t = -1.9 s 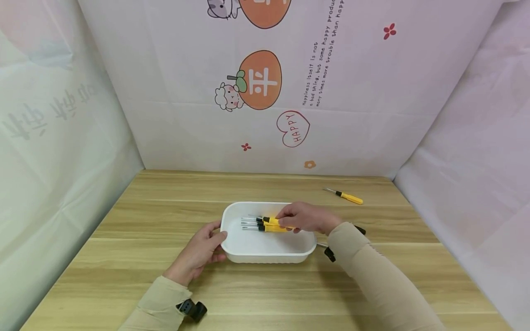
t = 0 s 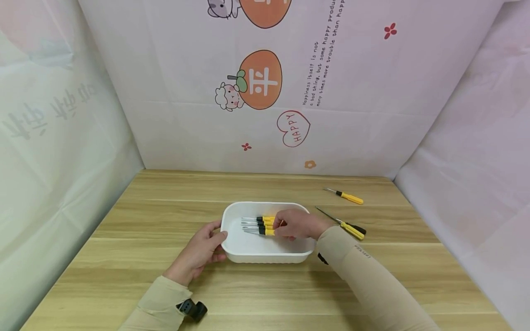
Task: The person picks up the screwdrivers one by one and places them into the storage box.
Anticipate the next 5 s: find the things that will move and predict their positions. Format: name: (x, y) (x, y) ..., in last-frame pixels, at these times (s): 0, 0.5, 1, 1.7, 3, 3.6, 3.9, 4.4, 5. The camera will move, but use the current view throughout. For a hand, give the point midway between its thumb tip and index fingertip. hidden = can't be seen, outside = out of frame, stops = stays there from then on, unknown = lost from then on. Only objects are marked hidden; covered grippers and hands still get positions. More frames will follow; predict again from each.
right hand: (280, 234) (281, 235) (281, 235) (281, 236) (281, 234) (280, 227) (281, 221) (287, 209) (300, 197)

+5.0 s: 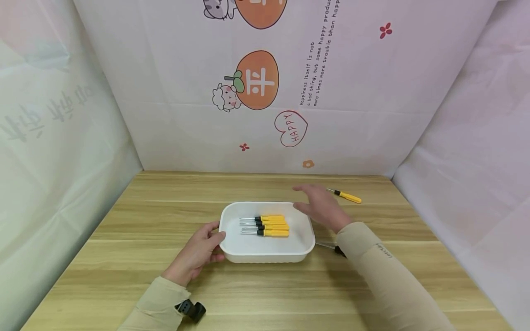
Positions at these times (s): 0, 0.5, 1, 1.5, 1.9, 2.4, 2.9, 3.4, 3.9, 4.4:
small yellow screwdriver with black collar: (343, 195) (343, 195) (343, 195) (343, 195) (343, 195) (343, 195) (343, 195) (334, 189) stops
right hand: (298, 197) (313, 191) (323, 189) (334, 189) (341, 191) (345, 192) (347, 193) (348, 194) stops

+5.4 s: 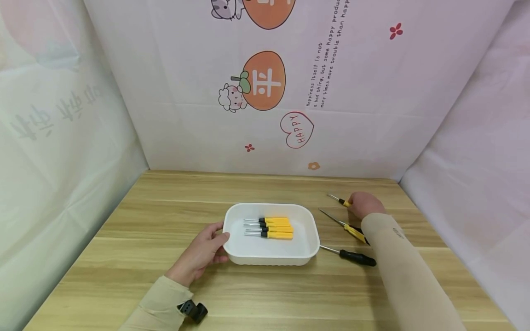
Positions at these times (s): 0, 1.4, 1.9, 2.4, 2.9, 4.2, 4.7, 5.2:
small yellow screwdriver with black collar: (346, 203) (341, 197) (335, 194) (329, 192) (322, 189) (292, 196) (281, 208) (274, 220)
right hand: (355, 207) (348, 200) (341, 196) (334, 193) (327, 192) (301, 199) (290, 212) (284, 224)

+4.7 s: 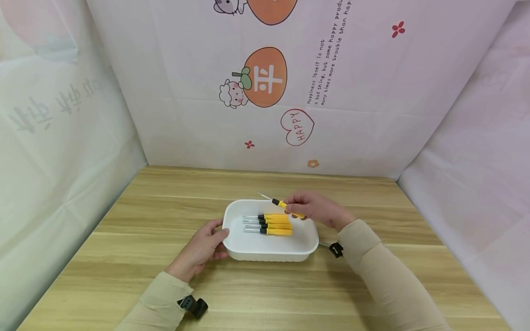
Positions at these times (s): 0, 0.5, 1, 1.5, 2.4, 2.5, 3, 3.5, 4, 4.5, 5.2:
small yellow screwdriver with black collar: (282, 205) (275, 217) (271, 227) (270, 235) stops
right hand: (290, 209) (284, 221) (282, 230) (281, 236) (282, 236) (282, 236) (282, 237) (282, 237) (283, 237) (283, 235) (282, 230)

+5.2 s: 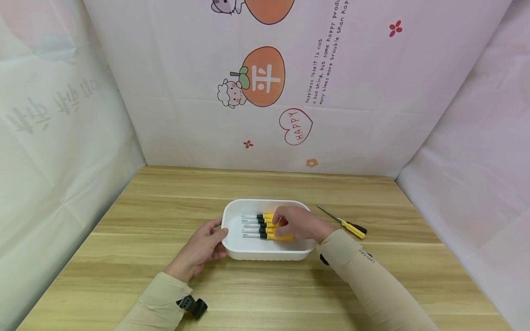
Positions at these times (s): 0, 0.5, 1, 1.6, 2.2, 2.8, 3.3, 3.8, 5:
right hand: (281, 230) (281, 219) (289, 207) (307, 197) (333, 199) (348, 213) (351, 221) (350, 227) (350, 230)

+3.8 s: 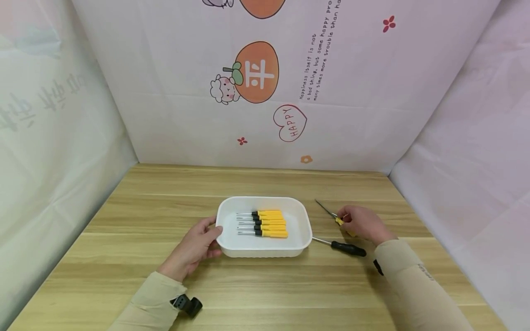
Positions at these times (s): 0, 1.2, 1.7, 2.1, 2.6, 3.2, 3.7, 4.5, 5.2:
long yellow-handled screwdriver: (338, 220) (337, 222) (336, 222) (334, 219) (331, 209) (322, 202) (310, 202) (286, 209) (271, 223)
right hand: (345, 223) (344, 227) (344, 227) (343, 222) (338, 212) (330, 204) (319, 204) (295, 212) (282, 225)

